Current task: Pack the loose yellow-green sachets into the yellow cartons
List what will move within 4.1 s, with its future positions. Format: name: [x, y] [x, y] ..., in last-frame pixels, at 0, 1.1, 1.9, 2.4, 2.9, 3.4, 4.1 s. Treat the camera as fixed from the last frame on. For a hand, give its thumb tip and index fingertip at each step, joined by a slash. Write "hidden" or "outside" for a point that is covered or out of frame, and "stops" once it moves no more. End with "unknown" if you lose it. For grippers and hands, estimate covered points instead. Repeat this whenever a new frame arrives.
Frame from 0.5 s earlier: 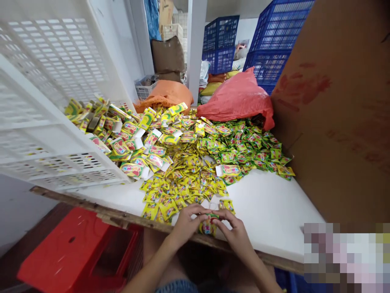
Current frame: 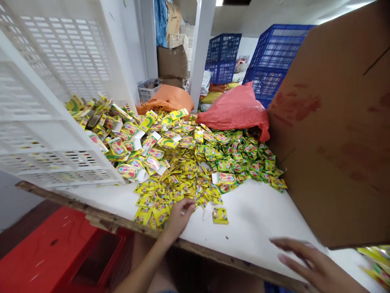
yellow carton: [224, 177] [183, 213] [188, 214] [191, 216] [190, 214] [197, 224] [197, 223]
bunch of yellow-green sachets: hidden [226, 193] [215, 214] [215, 218] [208, 213] [207, 201] [206, 204]
left hand: [194, 207]/[197, 205] [190, 209]/[189, 202] [199, 220]/[198, 209] [202, 222]/[201, 214] [198, 217]/[197, 208] [209, 225]/[206, 220] [209, 225]/[206, 220]

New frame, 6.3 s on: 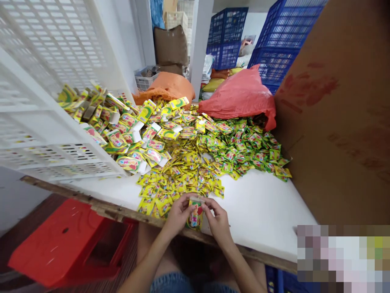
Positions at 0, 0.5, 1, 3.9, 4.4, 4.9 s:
yellow carton: hidden hidden hidden [188, 204] [193, 207] [195, 216]
left hand: [197, 206]/[197, 198] [197, 203]/[199, 203] [196, 209]/[198, 203] [199, 210]/[195, 196] [203, 217]/[197, 196] [203, 211]/[196, 203]
right hand: [204, 205]/[202, 197] [202, 206]/[199, 206] [202, 213]/[200, 207] unknown

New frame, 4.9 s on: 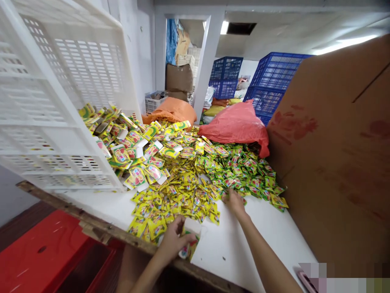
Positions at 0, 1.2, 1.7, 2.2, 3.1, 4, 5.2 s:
yellow carton: [188, 241] [190, 237] [187, 238] [183, 236] [181, 238] [182, 238] [187, 240]
bunch of yellow-green sachets: [228, 196] [231, 230] [207, 215] [203, 224] [201, 221] [202, 217] [191, 223]
left hand: [196, 236]/[190, 227] [198, 239]/[197, 233] [196, 238]/[196, 231] [190, 229]/[193, 223] [187, 228]/[193, 220] [187, 231]/[193, 221] [199, 241]/[198, 232]
right hand: [226, 198]/[226, 191] [230, 226]/[236, 233] [205, 216]/[211, 212] [203, 228]/[202, 214] [197, 223]/[198, 224] [198, 220]/[201, 207] [193, 223]/[191, 222]

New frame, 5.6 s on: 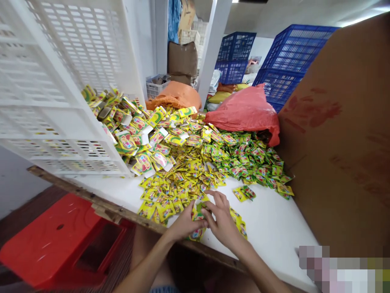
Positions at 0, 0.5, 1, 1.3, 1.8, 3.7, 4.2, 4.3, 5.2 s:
left hand: [209, 223]/[205, 204] [211, 222]/[209, 212] [205, 216]/[196, 204] [203, 212]/[206, 212] [205, 212]/[206, 210] [209, 214]/[204, 208] [205, 212]/[202, 210] [205, 213]/[202, 211] [208, 219]/[205, 219]
right hand: [205, 209]/[203, 212] [206, 207]/[208, 209] [211, 216]/[211, 210] [210, 214]/[206, 214] [209, 214]/[206, 212] [248, 189]/[249, 186] [258, 200]/[256, 190] [253, 202]/[250, 195] [230, 217]/[231, 209]

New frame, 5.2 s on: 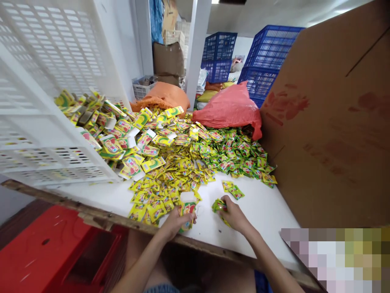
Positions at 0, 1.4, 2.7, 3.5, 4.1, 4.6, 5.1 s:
yellow carton: [187, 211] [189, 222] [191, 222] [191, 223] [193, 222] [192, 225] hidden
bunch of yellow-green sachets: [219, 207] [191, 206] [192, 213] hidden hidden hidden hidden
left hand: [196, 214]/[194, 214] [199, 223]/[198, 219] [197, 223]/[196, 215] [193, 213]/[192, 210] [194, 210]/[196, 208] [194, 216]/[197, 211] [158, 167]/[157, 159]
right hand: [219, 210]/[219, 203] [190, 204]/[191, 205] [195, 216]/[196, 218] [200, 211]/[197, 211] [199, 211]/[196, 209] [201, 215]/[197, 212] [275, 259]/[272, 252]

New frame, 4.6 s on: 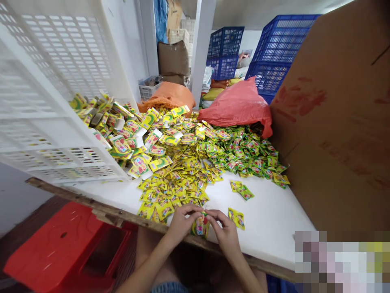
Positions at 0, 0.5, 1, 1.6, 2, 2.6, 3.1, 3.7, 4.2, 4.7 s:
yellow carton: [160, 164] [160, 162] [177, 192] [187, 206] [194, 204] [195, 210] [198, 209] [200, 212] [198, 212] [203, 217]
bunch of yellow-green sachets: [241, 190] [241, 190] [241, 190] [238, 185] [222, 189] [210, 209] [208, 213] [211, 194] [202, 201] [207, 206]
left hand: [203, 215]/[205, 211] [165, 166]/[164, 158] [176, 184]/[178, 181] [190, 203]/[191, 203] [197, 203]/[199, 199] [200, 208]/[204, 206] [206, 215]/[204, 207] [211, 223]/[207, 217] [210, 224]/[205, 218] [212, 225]/[209, 211]
right hand: [210, 215]/[205, 212] [290, 264]/[287, 256] [246, 190]/[250, 186] [236, 182]/[241, 186] [224, 186]/[228, 192] [215, 207]/[220, 207] [207, 214]/[211, 208] [215, 195]/[214, 191] [206, 203]/[202, 201] [207, 204]/[208, 201]

